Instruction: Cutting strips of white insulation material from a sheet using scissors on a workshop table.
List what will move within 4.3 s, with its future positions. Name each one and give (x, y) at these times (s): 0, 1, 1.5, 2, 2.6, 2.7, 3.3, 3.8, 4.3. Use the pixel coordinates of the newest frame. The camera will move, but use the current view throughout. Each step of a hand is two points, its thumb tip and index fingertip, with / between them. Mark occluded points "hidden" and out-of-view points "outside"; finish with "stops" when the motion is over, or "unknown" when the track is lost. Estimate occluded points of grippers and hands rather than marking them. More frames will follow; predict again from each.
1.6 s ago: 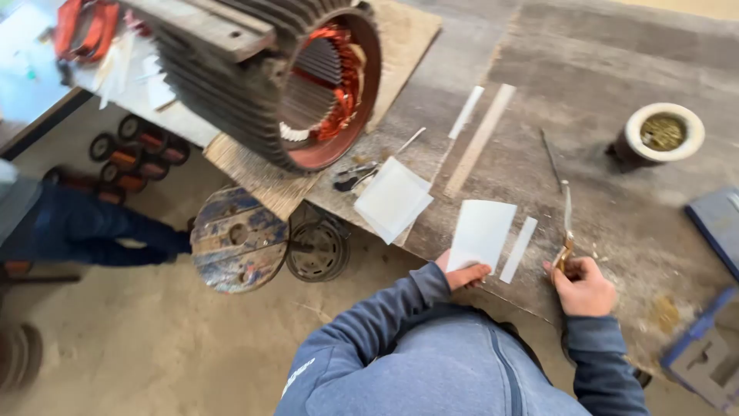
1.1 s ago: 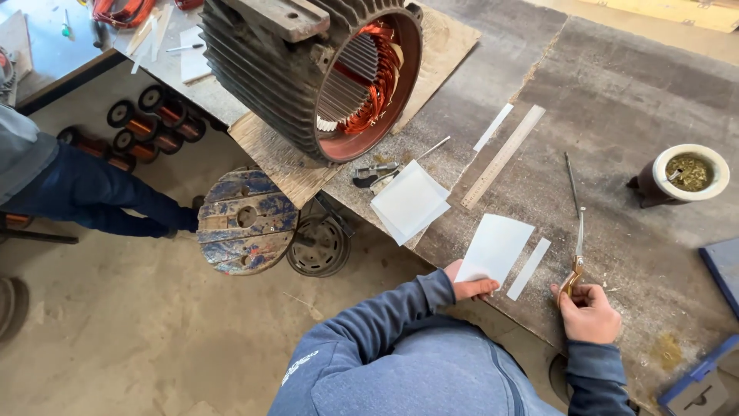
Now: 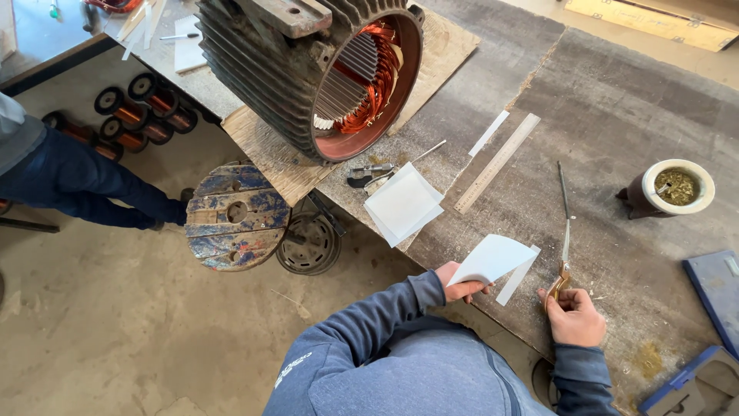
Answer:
white insulation sheet: (494, 259) (500, 262) (501, 261) (502, 262) (503, 263) (503, 263) (465, 242) (480, 247) (490, 257)
brass-handled scissors: (563, 270) (564, 269) (565, 267) (565, 268) (568, 269) (574, 266) (567, 251) (535, 260) (510, 273)
white insulation strip: (517, 276) (517, 276) (517, 276) (517, 276) (517, 276) (517, 276) (538, 280) (570, 291) (570, 291)
right hand: (545, 292)/(559, 297) (545, 292)/(559, 297) (546, 291)/(559, 296) (545, 289)/(560, 295) (549, 291)/(561, 294) (552, 291)/(563, 294) (546, 272)/(551, 275) (522, 283)/(529, 285) (501, 285)/(510, 286)

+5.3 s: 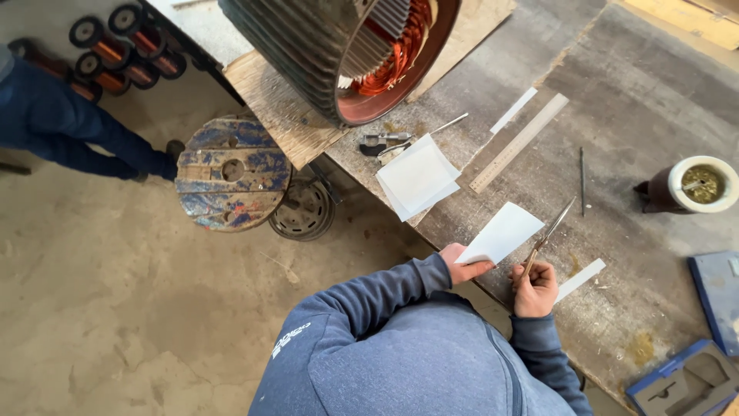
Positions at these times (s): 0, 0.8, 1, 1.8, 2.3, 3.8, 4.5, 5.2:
white insulation sheet: (502, 235) (524, 243) (522, 242) (532, 200) (542, 225) (531, 245) stops
brass-handled scissors: (540, 244) (570, 246) (565, 242) (529, 279) (525, 285) (527, 282) (524, 281) (519, 283)
left hand: (490, 268)/(493, 262) (501, 270)/(502, 265) (501, 269)/(500, 272) (524, 238)/(527, 243) (537, 247)/(536, 249) (532, 259)/(533, 258) stops
right hand: (520, 266)/(527, 268) (528, 264)/(540, 268) (531, 261)/(541, 265) (507, 302)/(516, 294) (507, 308)/(514, 297) (507, 305)/(511, 299) (497, 303)/(509, 300) (495, 301)/(506, 303)

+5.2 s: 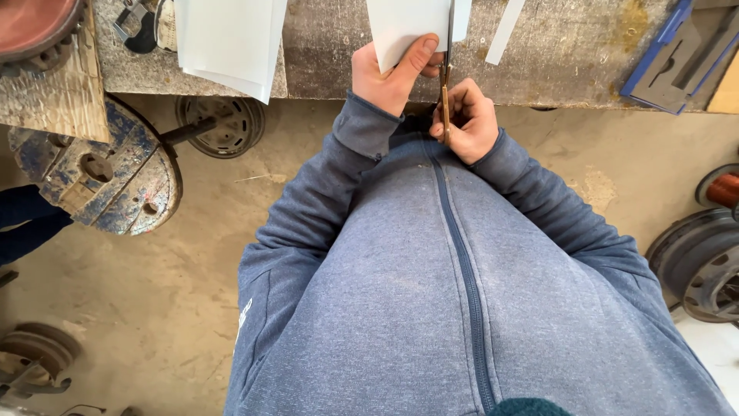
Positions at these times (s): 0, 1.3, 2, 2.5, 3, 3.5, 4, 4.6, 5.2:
white insulation sheet: (411, 23) (419, 23) (428, 21) (428, 30) (387, 25) (416, 46) (427, 18) outside outside
brass-handled scissors: (446, 72) (454, 86) (459, 70) (461, 61) outside (494, 38) (495, 20) (439, 83) (437, 85)
white insulation strip: hidden hidden hidden hidden (479, 12) (496, 20) stops
left hand: (427, 43)/(434, 35) (439, 71)/(443, 72) (442, 83)/(446, 81) (440, 91)/(443, 95) (414, 81)/(416, 85) (426, 102)/(429, 99) (428, 88)/(431, 81) (417, 54)/(421, 42) (417, 56)/(422, 48)
right hand: (432, 119)/(447, 108) (439, 114)/(454, 101) (444, 104)/(459, 98) (445, 103)/(458, 95) (522, 57)/(510, 29) (462, 97)/(482, 69) (460, 88)/(481, 62) (426, 137)/(438, 109) (426, 141)/(437, 112)

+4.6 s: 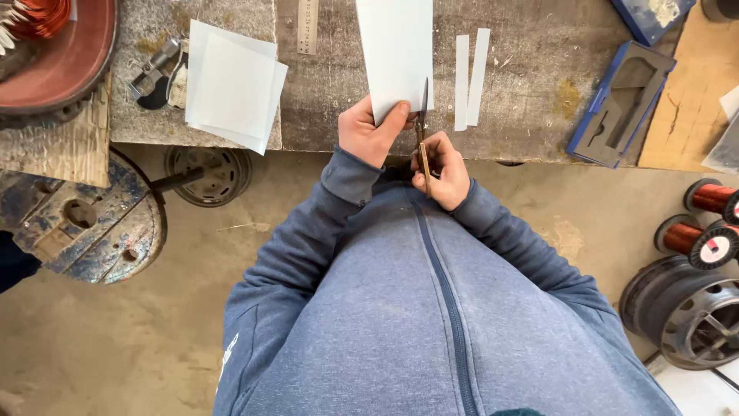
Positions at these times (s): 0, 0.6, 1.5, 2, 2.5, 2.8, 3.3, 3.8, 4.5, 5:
white insulation sheet: (396, 55) (403, 56) (398, 58) (402, 60) (402, 59) (396, 57) (408, 65) (411, 78) (418, 92) (415, 98)
brass-handled scissors: (421, 132) (420, 133) (422, 135) (422, 134) (421, 129) (419, 127) (426, 130) (429, 130) (434, 128) (435, 126)
left hand: (403, 107)/(406, 98) (403, 108)/(407, 103) (403, 108)/(408, 102) (406, 108)/(411, 103) (404, 110)/(409, 106) (402, 111)/(407, 107) (412, 124)/(416, 123) (415, 132)/(419, 130) (418, 145)/(423, 144) (420, 147)/(426, 147)
right hand: (411, 177)/(421, 153) (411, 180)/(420, 156) (412, 180)/(422, 156) (412, 178)/(423, 159) (411, 174)/(421, 161) (411, 174)/(422, 162) (417, 171)/(426, 158) (420, 168)/(428, 157) (424, 164)/(431, 154) (423, 163)/(435, 155)

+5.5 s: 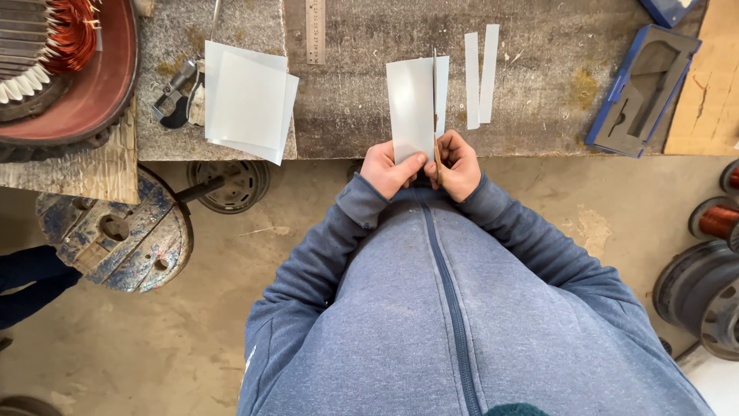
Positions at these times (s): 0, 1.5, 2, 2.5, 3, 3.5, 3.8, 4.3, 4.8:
white insulation sheet: (411, 109) (364, 86) (374, 87) (376, 96) stops
brass-handled scissors: (436, 125) (479, 91) (438, 123) (424, 110) (425, 105) (420, 111) (415, 112) (413, 122) (413, 124)
white insulation strip: hidden (466, 77) (482, 80) stops
left hand: (421, 156)/(425, 159) (386, 127)/(387, 130) (389, 128)/(392, 123) (392, 132)/(394, 132) stops
right hand: (426, 163)/(434, 154) (456, 137)/(467, 113) (430, 145)/(448, 140) (421, 149)/(435, 143) (424, 148)/(432, 137) (421, 152)/(430, 141) (425, 150)/(430, 141) (418, 159)/(428, 148) (414, 162)/(428, 149)

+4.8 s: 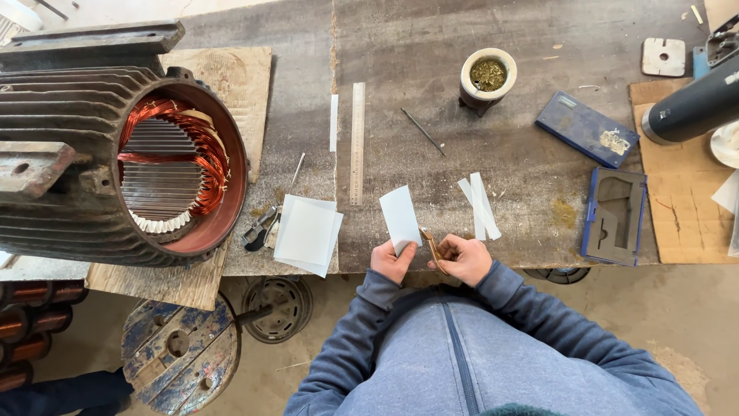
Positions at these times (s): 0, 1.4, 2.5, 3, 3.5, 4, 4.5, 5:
white insulation sheet: (401, 218) (419, 216) (421, 230) (415, 225) (418, 228) (413, 211) (384, 183) (401, 183)
brass-handled scissors: (427, 237) (439, 257) (439, 264) (439, 259) (439, 218) (450, 201) (439, 227) (424, 231)
left hand: (413, 244)/(414, 241) (434, 247)/(439, 242) (435, 252)/(436, 241) (431, 253)/(432, 242) (438, 251)/(439, 246) (419, 241)/(423, 236) (396, 215)/(399, 215) (407, 210)/(410, 206)
right hand: (430, 266)/(442, 256) (431, 267)/(432, 248) (431, 273)/(428, 259) (435, 268)/(429, 258) (438, 245)/(438, 231) (444, 236)/(442, 228) (439, 260)/(435, 249) (428, 266)/(423, 253)

